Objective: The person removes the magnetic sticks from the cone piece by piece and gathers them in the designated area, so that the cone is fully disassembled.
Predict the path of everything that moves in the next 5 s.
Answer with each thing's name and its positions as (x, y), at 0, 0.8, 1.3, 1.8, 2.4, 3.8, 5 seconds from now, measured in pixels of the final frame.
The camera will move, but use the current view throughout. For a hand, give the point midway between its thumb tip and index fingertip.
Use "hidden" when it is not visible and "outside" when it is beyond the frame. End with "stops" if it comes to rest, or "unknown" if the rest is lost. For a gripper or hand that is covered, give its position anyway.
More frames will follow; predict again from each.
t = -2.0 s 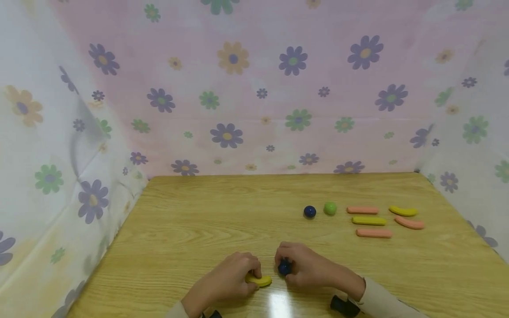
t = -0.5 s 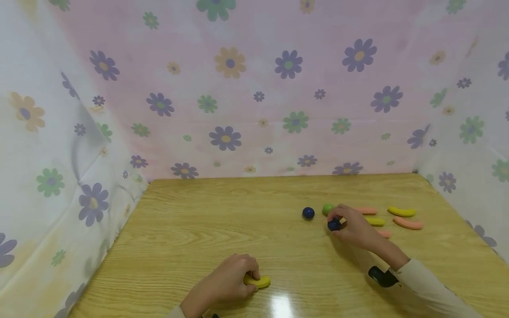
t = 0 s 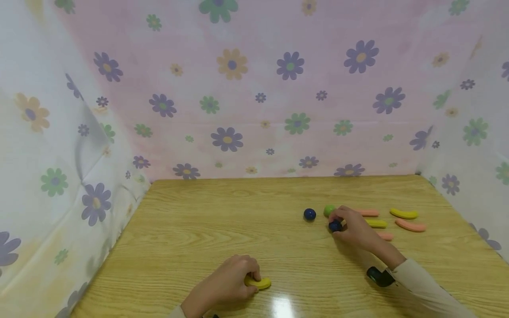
curved yellow magnetic stick: (258, 284) (258, 284) (258, 284) (258, 284) (258, 284) (258, 284) (279, 286)
red magnetic ball: hidden hidden hidden hidden hidden (240, 268) (260, 280)
left hand: (263, 289) (263, 289) (264, 289) (264, 288) (265, 289) (249, 278) (272, 288)
right hand: (336, 229) (336, 228) (337, 228) (338, 228) (338, 228) (302, 262) (283, 290)

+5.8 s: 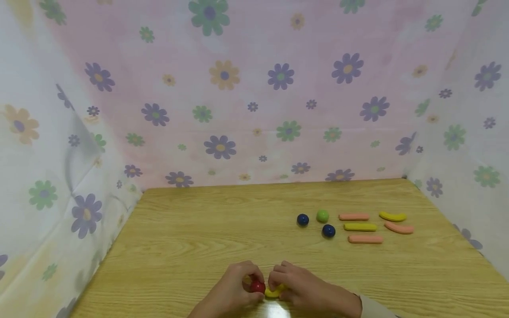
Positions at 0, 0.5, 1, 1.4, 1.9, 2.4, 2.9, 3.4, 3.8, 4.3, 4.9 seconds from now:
curved yellow magnetic stick: (276, 292) (294, 281) (315, 269) (332, 261) (356, 250) (382, 241) (400, 239) (407, 244) stops
red magnetic ball: (258, 288) (253, 284) (261, 279) (271, 269) (285, 254) (296, 241) (301, 236) (303, 234) stops
left hand: (270, 293) (265, 290) (271, 283) (282, 273) (296, 255) (307, 242) (312, 239) (314, 234) stops
right hand: (280, 296) (296, 285) (316, 273) (334, 266) (357, 254) (382, 244) (401, 239) (408, 245) (411, 247) stops

